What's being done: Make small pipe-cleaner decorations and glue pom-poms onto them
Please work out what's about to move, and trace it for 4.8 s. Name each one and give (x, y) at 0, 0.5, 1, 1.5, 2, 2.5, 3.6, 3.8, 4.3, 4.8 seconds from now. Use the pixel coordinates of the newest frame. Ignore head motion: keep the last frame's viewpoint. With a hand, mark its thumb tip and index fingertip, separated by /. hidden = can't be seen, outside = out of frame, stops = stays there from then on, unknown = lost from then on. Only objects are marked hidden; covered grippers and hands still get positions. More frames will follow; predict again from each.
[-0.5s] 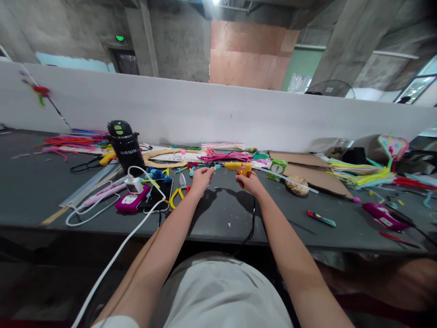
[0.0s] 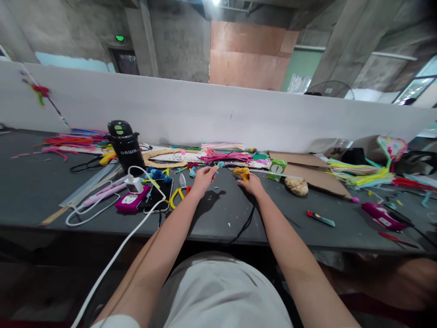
small light-blue pipe-cleaner decoration: (220, 165) (221, 165) (226, 168) (225, 171) (225, 173) (226, 173) (227, 174) stops
left hand: (218, 167)/(214, 176) (220, 168)/(217, 176) (224, 171)/(221, 179) (223, 173)/(220, 180) (223, 174)/(220, 181) (224, 175)/(221, 182) stops
right hand: (238, 181)/(242, 177) (234, 185)/(237, 190) (224, 178)/(224, 179) (229, 173)/(230, 176) (227, 175)/(228, 177) (228, 174)/(229, 177) (230, 175)/(228, 173) (230, 175)/(229, 174) stops

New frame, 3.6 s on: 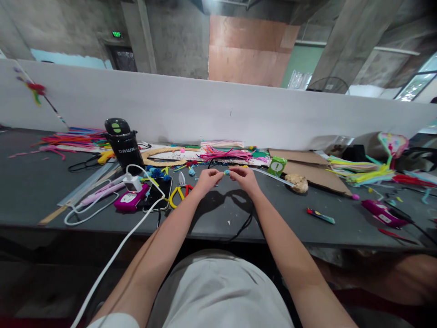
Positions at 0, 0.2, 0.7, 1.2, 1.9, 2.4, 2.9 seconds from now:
right hand: (229, 173)/(228, 171) (229, 173)/(228, 172) (230, 173)/(229, 174) (229, 174)/(229, 175) (228, 175)/(228, 175) (229, 175)/(229, 175) (235, 171)/(237, 180)

